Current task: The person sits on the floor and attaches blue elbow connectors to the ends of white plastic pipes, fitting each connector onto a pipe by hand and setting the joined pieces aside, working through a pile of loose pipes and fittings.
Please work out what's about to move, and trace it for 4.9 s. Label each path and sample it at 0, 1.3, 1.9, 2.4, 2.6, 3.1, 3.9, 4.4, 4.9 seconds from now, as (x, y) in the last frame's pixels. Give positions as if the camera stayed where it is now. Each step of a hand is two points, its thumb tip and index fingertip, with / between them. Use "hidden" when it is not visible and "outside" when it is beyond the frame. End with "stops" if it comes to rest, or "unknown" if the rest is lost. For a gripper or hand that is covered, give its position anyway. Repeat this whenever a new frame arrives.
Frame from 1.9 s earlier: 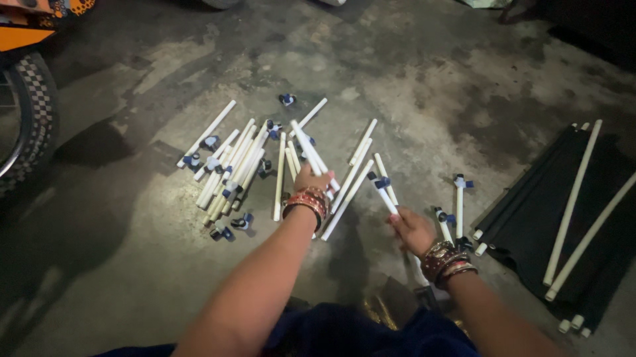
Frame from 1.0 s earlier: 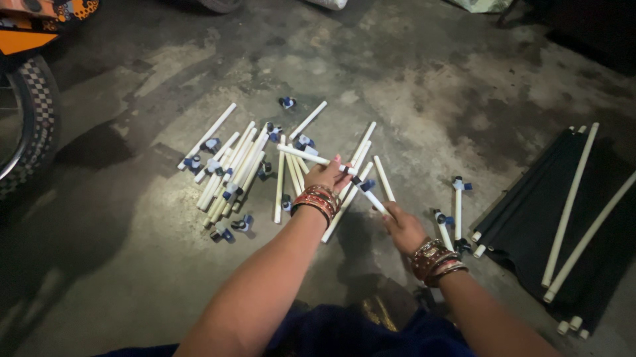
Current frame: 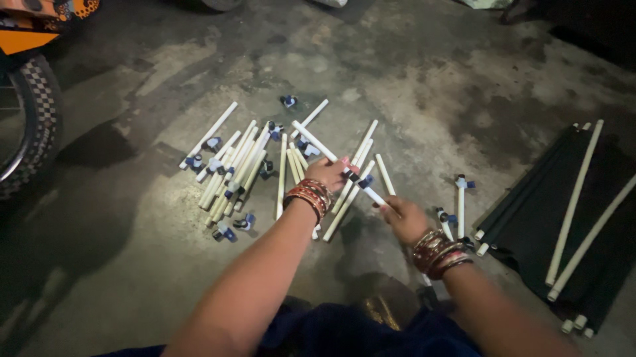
white plastic pipe: (319, 146) (330, 139) (405, 166) stops
white pipe with blue connectors: (377, 197) (378, 200) (418, 222) (421, 235) stops
white plastic pipe: (303, 162) (303, 162) (310, 175) (315, 158) (319, 153) (326, 139) (327, 137) (323, 130) (335, 129)
white pipe with blue connectors: (446, 229) (446, 229) (446, 229) (437, 226) (433, 202) (390, 193) (388, 197) (391, 187) (383, 195)
left hand: (346, 159)/(349, 163) (351, 160)/(354, 160) (319, 201)/(327, 187) (314, 185)/(308, 177) (342, 172)/(337, 169) (361, 154)/(354, 151) (360, 162)/(354, 156) (348, 133)/(343, 137) (351, 142)/(354, 141)
right hand: (384, 207)/(379, 205) (379, 204)/(372, 211) (420, 232)/(421, 222) (450, 237)/(453, 233) (438, 217)/(439, 202) (398, 204)/(396, 190) (394, 206)/(389, 190) (391, 189)/(391, 175) (385, 195)/(377, 194)

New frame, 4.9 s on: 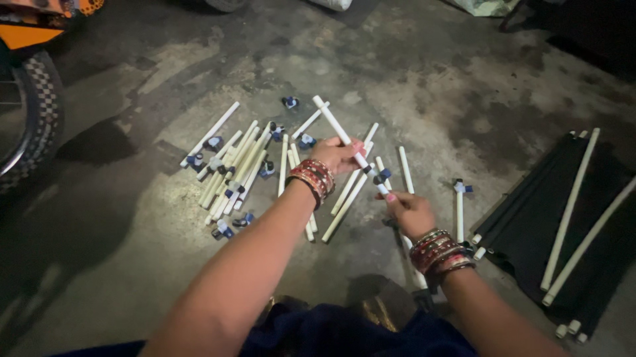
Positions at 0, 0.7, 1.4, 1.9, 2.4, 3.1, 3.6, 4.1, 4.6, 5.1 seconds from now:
white plastic pipe: (340, 131) (340, 137) (346, 148) (361, 140) (435, 160) (426, 174) stops
white pipe with blue connectors: (388, 196) (389, 197) (398, 199) (397, 205) (443, 211) (440, 237) (440, 237) (440, 237) hidden hidden
white pipe with blue connectors: (459, 216) (459, 216) (459, 216) (459, 216) (459, 216) (459, 216) (460, 221) (456, 201) (435, 172) (409, 151)
left hand: (356, 144)/(359, 143) (349, 143)/(352, 144) (361, 154)/(358, 160) (374, 152)/(374, 150) (343, 177)/(342, 181) (277, 186)/(277, 182) (289, 193)/(284, 186) (328, 222)/(341, 203) (341, 198)/(342, 185) (356, 172)/(358, 160)
right hand: (389, 197)/(380, 196) (390, 196)/(380, 201) (382, 199)/(400, 179) (380, 202)/(388, 204) (437, 219)/(444, 212) (457, 233)/(460, 226) (456, 268)/(466, 264) (448, 228)/(460, 217) (430, 198)/(439, 204) (410, 193)/(416, 187)

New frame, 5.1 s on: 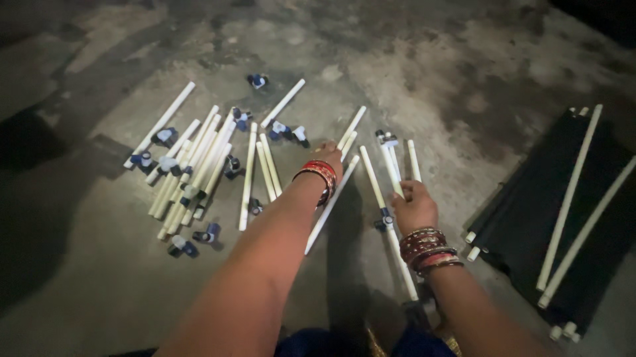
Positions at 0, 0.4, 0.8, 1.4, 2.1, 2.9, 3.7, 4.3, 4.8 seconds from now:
white plastic pipe: (351, 128) (343, 137) (319, 140) (303, 122) (291, 118) (279, 125) (292, 126) (278, 130) (284, 133)
white pipe with blue connectors: (394, 177) (392, 176) (390, 183) (386, 234) (370, 250) (359, 251) (361, 252) (352, 261) (350, 255)
left hand: (334, 167)/(336, 153) (326, 162)/(328, 159) (310, 163)/(312, 153) (336, 129)/(333, 126) (332, 133)/(329, 130) (321, 129)/(319, 134) (322, 139)/(332, 137) (310, 133)/(325, 123) (314, 136)/(319, 130)
right hand: (394, 195)/(401, 187) (394, 199)/(402, 189) (395, 205)/(402, 192) (394, 219)/(400, 200) (388, 222)/(395, 203) (381, 220)/(385, 203) (378, 214)/(365, 214) (373, 216)/(358, 222) (371, 216)/(357, 223)

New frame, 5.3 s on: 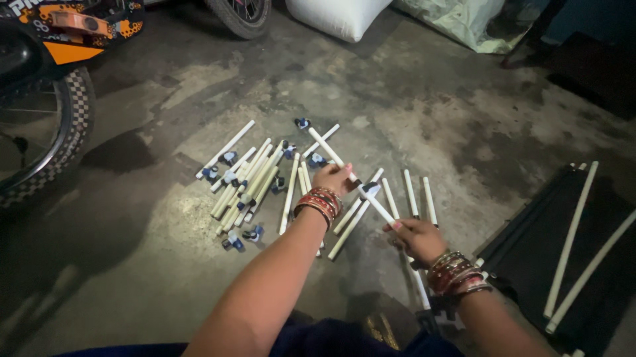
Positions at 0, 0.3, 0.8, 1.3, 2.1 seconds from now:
white plastic pipe: (333, 154) (342, 137) stops
left hand: (348, 163)/(348, 164) (350, 155)/(361, 151) (357, 149)/(363, 144) (359, 148)/(362, 145) (356, 150)/(355, 153)

